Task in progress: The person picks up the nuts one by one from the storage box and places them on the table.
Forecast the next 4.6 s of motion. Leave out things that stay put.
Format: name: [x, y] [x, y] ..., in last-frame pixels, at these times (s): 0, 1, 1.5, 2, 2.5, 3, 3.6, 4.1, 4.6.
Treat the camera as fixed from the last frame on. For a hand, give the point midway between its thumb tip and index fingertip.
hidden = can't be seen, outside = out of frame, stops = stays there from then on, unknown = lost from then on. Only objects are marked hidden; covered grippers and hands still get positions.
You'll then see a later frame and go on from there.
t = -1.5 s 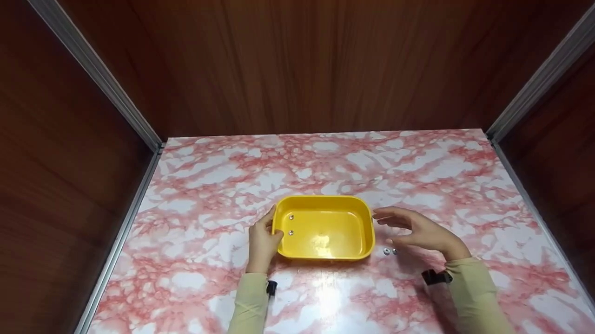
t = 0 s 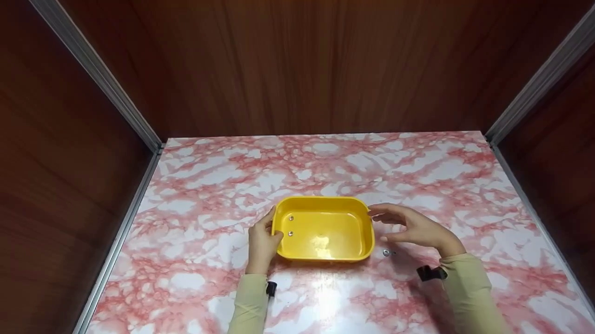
right hand: [381, 220] [365, 216] [358, 215] [354, 215] [347, 216] [342, 216] unknown

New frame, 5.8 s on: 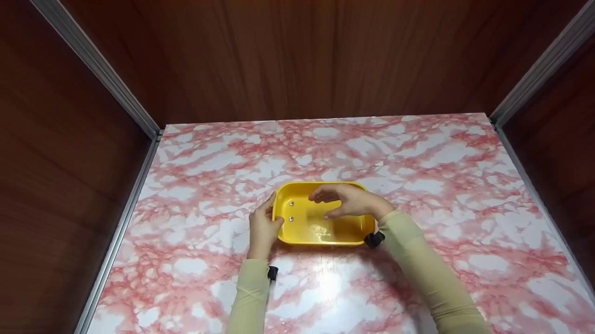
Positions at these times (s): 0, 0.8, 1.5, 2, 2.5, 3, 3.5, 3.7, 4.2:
right hand: [322, 205] [318, 202] [313, 199] [307, 202] [305, 204] [302, 205] [298, 206] stops

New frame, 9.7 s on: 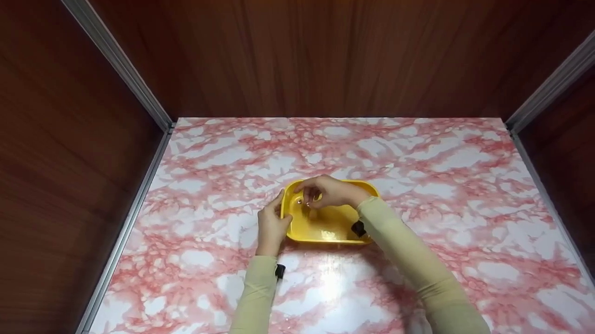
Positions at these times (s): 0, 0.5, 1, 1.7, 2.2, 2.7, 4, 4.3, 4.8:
small silver metal nut: [308, 204] [314, 202] [320, 200] [327, 201] [331, 204] [336, 207] [350, 210] [354, 210] [362, 211]
right hand: [307, 197] [311, 194] [317, 194] [324, 193] [329, 195] [333, 199] [348, 201] [353, 201] [361, 202]

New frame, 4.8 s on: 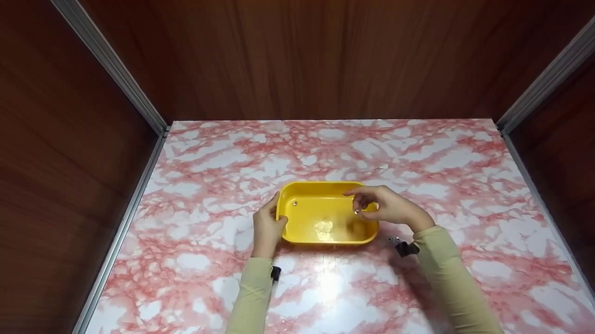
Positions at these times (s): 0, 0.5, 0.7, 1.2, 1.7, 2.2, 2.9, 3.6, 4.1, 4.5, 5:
small silver metal nut: [356, 212] [363, 215] [367, 216] [377, 218] [385, 219] [397, 227] [407, 237] [411, 244] stops
right hand: [355, 203] [362, 205] [366, 206] [376, 208] [386, 210] [395, 217] [406, 227] [411, 234] stops

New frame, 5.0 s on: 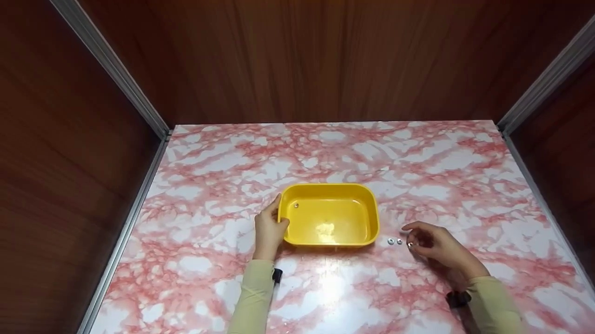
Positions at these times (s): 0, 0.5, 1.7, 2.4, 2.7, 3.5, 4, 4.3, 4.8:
right hand: [411, 235] [410, 235] [407, 233] [407, 232] [407, 232] [415, 232] [417, 231] [416, 228] [411, 223]

